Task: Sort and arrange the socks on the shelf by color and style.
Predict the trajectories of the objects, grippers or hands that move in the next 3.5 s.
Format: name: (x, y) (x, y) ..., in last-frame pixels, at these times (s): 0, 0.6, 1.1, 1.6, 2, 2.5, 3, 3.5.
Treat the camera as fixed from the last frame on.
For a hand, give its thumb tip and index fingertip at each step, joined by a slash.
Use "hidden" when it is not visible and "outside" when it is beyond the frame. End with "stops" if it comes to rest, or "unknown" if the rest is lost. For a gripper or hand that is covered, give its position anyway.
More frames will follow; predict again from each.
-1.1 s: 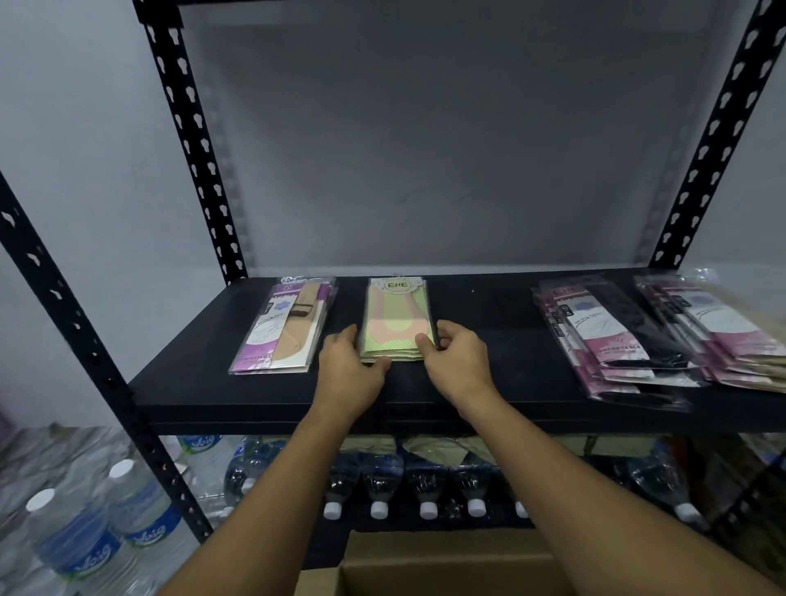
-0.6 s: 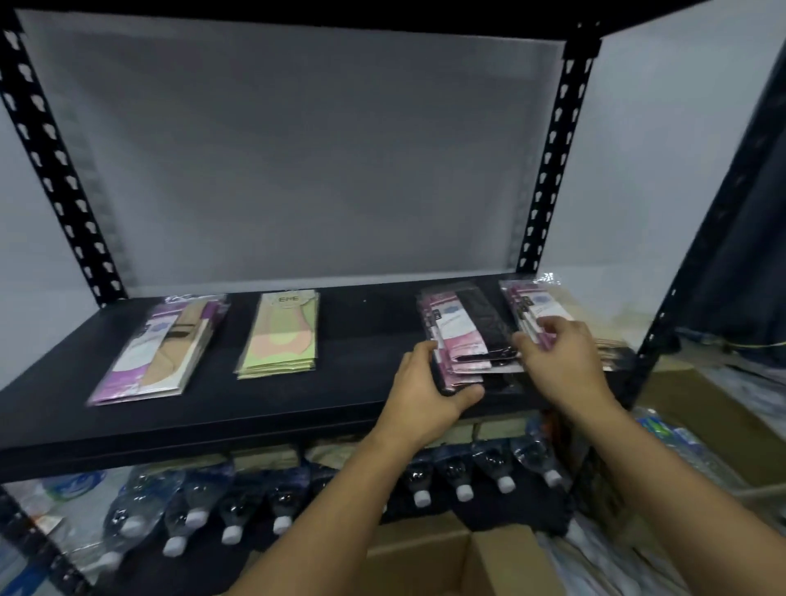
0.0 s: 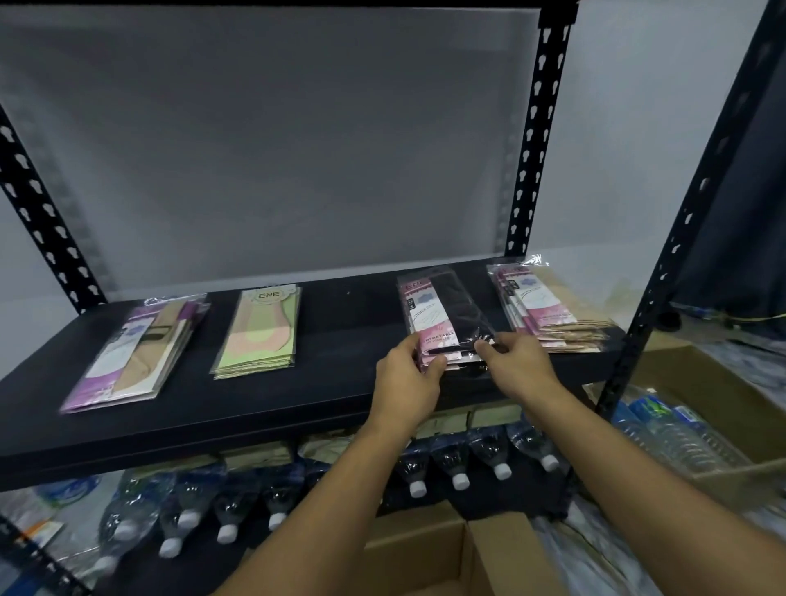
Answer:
stack of black socks in pink-labelled packets: (445, 320) (369, 309) (372, 309) (373, 309) (380, 303) (375, 300) (381, 313) (381, 313)
left hand: (444, 359)/(432, 332) (372, 341)/(358, 323) (375, 339)/(354, 319) (464, 311)/(440, 279) (449, 324)/(420, 302) (409, 326)/(396, 310) (553, 326)/(519, 294) (556, 324)/(532, 305)
right hand: (478, 338)/(478, 343) (405, 324)/(399, 332) (406, 323)/(406, 327) (541, 302)/(551, 287) (586, 317)/(603, 300) (569, 323)/(592, 303) (585, 318)/(601, 313) (573, 321)/(581, 320)

